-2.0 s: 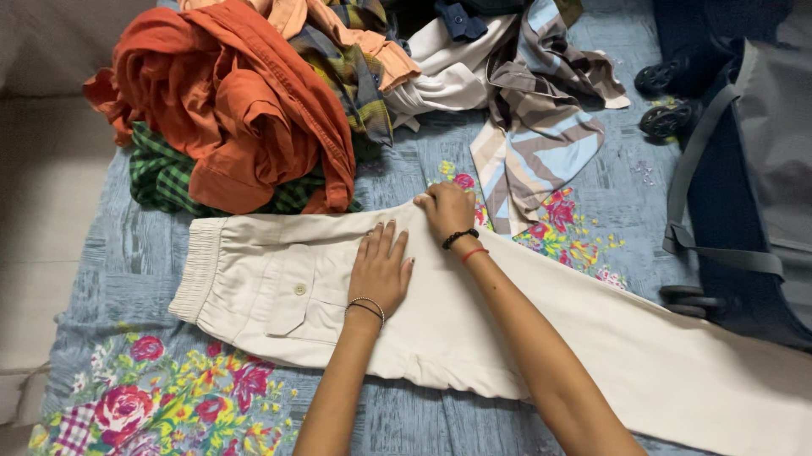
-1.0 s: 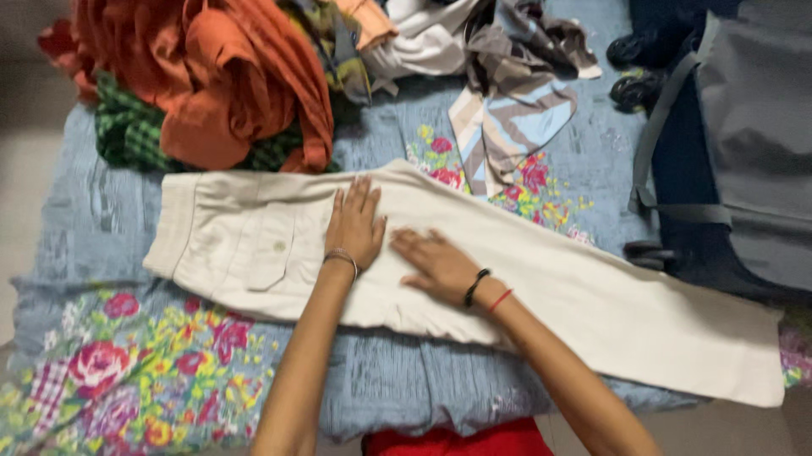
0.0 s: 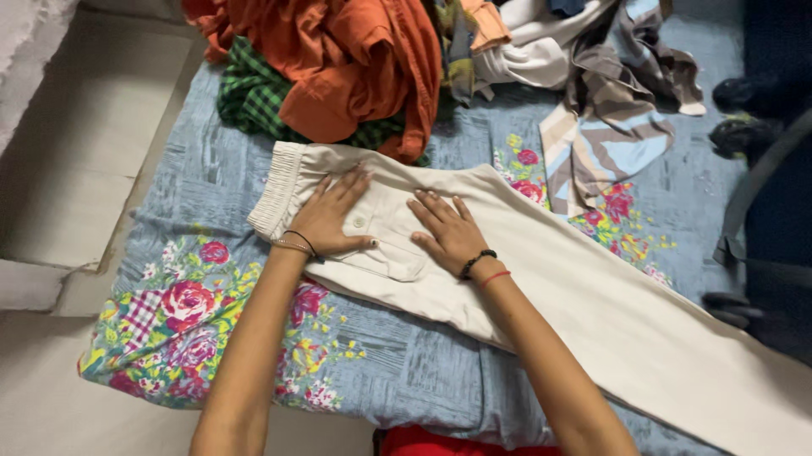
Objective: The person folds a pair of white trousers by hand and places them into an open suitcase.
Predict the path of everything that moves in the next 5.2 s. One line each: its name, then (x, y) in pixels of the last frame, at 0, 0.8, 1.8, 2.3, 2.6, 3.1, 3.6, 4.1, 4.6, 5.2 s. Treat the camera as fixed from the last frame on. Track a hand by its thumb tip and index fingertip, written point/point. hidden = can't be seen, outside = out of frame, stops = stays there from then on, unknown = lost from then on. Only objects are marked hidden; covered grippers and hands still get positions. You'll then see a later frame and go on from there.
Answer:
white cargo trousers: (527, 281) (527, 281) (527, 281) (527, 281) (527, 281) (527, 281) (527, 281) (547, 265) (507, 255) (461, 240)
left hand: (374, 242)/(367, 173) (346, 221)/(347, 174) (508, 232)/(504, 186) (574, 314)/(595, 273) (603, 325)/(621, 285) (695, 368)/(710, 324) (778, 423)/(796, 375) (764, 415)/(776, 369) (716, 332)/(701, 295) (571, 264)/(598, 229)
right hand: (414, 237)/(412, 201) (405, 221)/(413, 180) (571, 301)/(573, 264) (582, 339)/(584, 298) (631, 335)/(652, 302) (749, 361)/(789, 347) (800, 388)/outside outside (700, 326)/(703, 305) (634, 362)/(653, 332)

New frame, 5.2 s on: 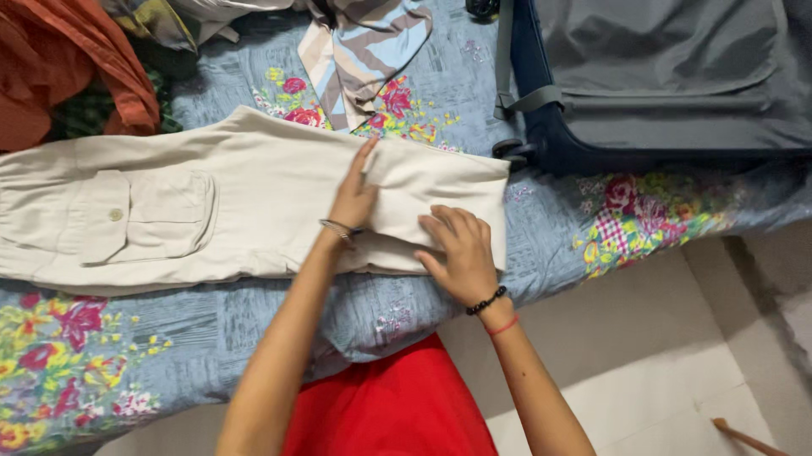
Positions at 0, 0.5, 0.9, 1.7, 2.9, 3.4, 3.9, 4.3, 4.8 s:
white cargo trousers: (260, 205) (243, 206) (231, 203) (224, 208) (234, 210) (235, 209) (231, 198) (236, 195) (218, 198)
left hand: (367, 188)/(373, 145) (264, 199)/(273, 170) (234, 204)/(236, 172) (406, 275)/(417, 262) (231, 194)/(192, 166) (224, 201)/(220, 148) (134, 172)/(147, 126) (31, 204)/(46, 159) outside
right hand: (422, 256)/(423, 221) (449, 260)/(436, 236) (419, 262)/(412, 245) (430, 159)/(420, 146) (370, 224)/(364, 186) (348, 243)/(343, 219) (338, 234)/(311, 207) (328, 249)/(314, 237) (302, 275)/(282, 250)

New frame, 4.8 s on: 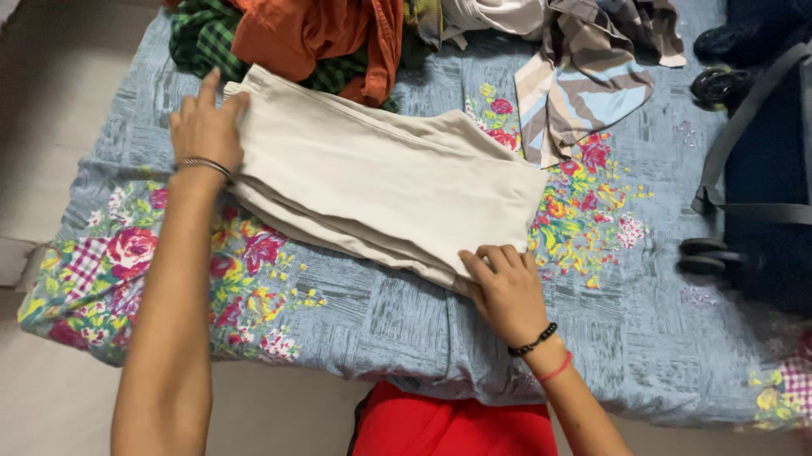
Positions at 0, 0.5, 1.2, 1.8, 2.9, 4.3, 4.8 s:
white cargo trousers: (374, 180) (366, 175) (392, 183) (444, 195) (440, 191) (490, 188) (493, 195)
left hand: (227, 130)/(244, 102) (465, 296)/(496, 252) (538, 258)/(556, 232) (613, 204)/(616, 181) (640, 140)/(642, 116) (384, 189)/(350, 164) (373, 182)/(350, 175)
right hand: (468, 283)/(462, 254) (537, 192)/(531, 202) (563, 146)/(555, 147) (627, 226)/(636, 205) (627, 253)/(647, 242) (605, 265)/(609, 244) (606, 266)/(612, 244)

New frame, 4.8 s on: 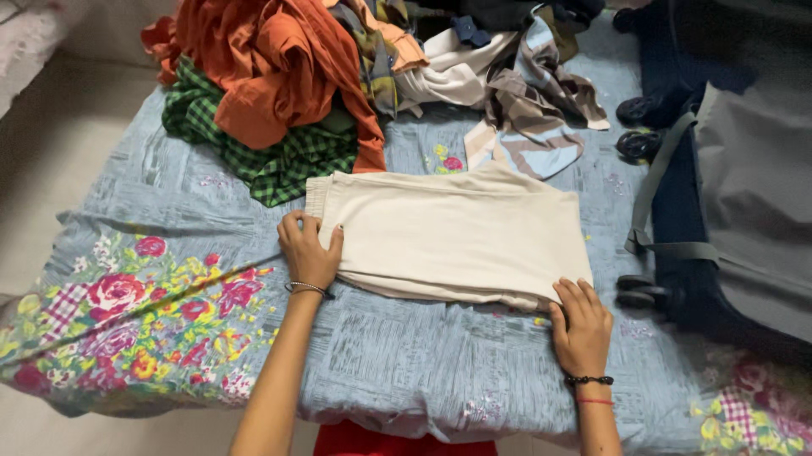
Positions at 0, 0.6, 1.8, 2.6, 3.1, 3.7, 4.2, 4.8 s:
white cargo trousers: (453, 241) (454, 245) (450, 235) (453, 243) (453, 243) (454, 244) (458, 241) (475, 243)
left hand: (340, 229)/(318, 222) (354, 215)/(335, 205) (334, 223)/(335, 183) (368, 221)/(357, 187) (370, 224)/(356, 188) (327, 221)/(308, 221) (338, 226)/(338, 210) (375, 211)/(359, 191)
right hand: (553, 305)/(557, 285) (472, 303)/(466, 281) (454, 278)/(452, 262) (390, 253)/(394, 218) (396, 295)/(399, 257) (407, 265)/(411, 252) (396, 223)/(409, 193) (395, 220)/(404, 194)

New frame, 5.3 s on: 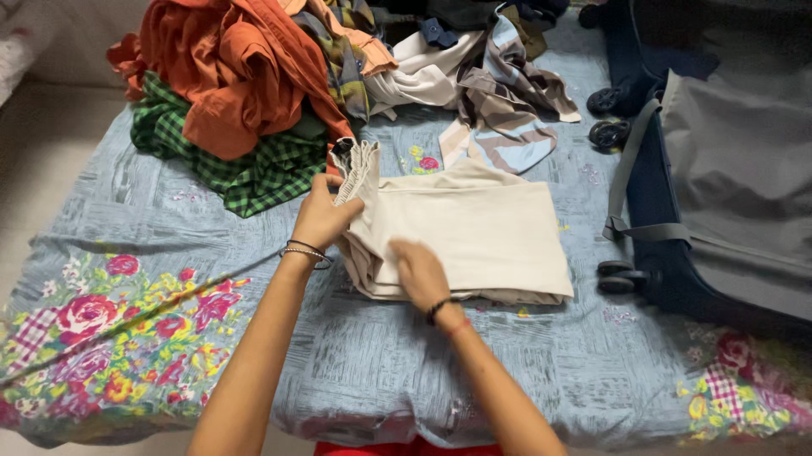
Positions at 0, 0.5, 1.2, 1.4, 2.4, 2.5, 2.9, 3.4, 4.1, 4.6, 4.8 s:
white cargo trousers: (454, 234) (455, 232) (471, 226) (473, 229) (473, 232) (475, 231) (472, 233) (470, 235) (440, 224) (438, 226) (431, 218)
left hand: (358, 203)/(338, 185) (378, 206)/(355, 181) (451, 203)/(424, 173) (470, 215)/(445, 188) (443, 232)/(445, 201) (442, 236)/(439, 212) (450, 236)/(448, 209) (458, 236)/(452, 204) (444, 246)/(440, 207) (412, 252)/(409, 215) (387, 249)/(389, 223)
right hand: (402, 260)/(393, 245) (389, 218)/(388, 188) (422, 290)/(417, 267) (464, 266)/(461, 242) (442, 215)/(449, 187) (437, 214)/(447, 186) (443, 215)/(457, 189) (536, 251)/(566, 239) (457, 253)/(460, 211) (420, 271)/(423, 230) (394, 284)/(392, 251)

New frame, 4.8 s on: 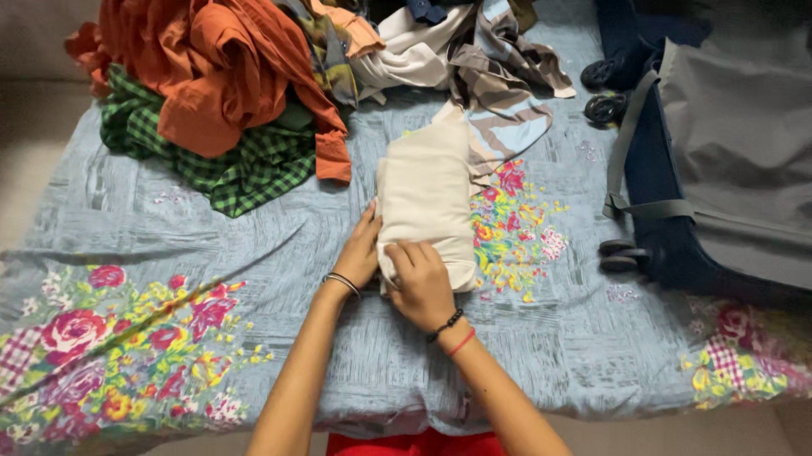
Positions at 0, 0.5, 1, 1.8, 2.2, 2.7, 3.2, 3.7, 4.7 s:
white cargo trousers: (426, 209) (425, 209) (425, 210) (423, 213) (424, 211) (426, 215) (455, 179) (439, 163) (434, 181)
left hand: (383, 243)/(384, 215) (391, 184)/(377, 188) (444, 199)/(445, 163) (435, 193)/(428, 158) (407, 208)/(365, 174) (405, 226)/(372, 238) (432, 197)/(420, 151) (423, 177)/(456, 156) (427, 150)/(417, 128)
right hand: (394, 280)/(391, 247) (388, 292)/(388, 257) (386, 292)/(393, 262) (417, 254)/(452, 210) (417, 254)/(456, 212) (429, 256)/(465, 220) (440, 225)/(460, 196) (487, 190)/(481, 140) (443, 152)/(453, 129)

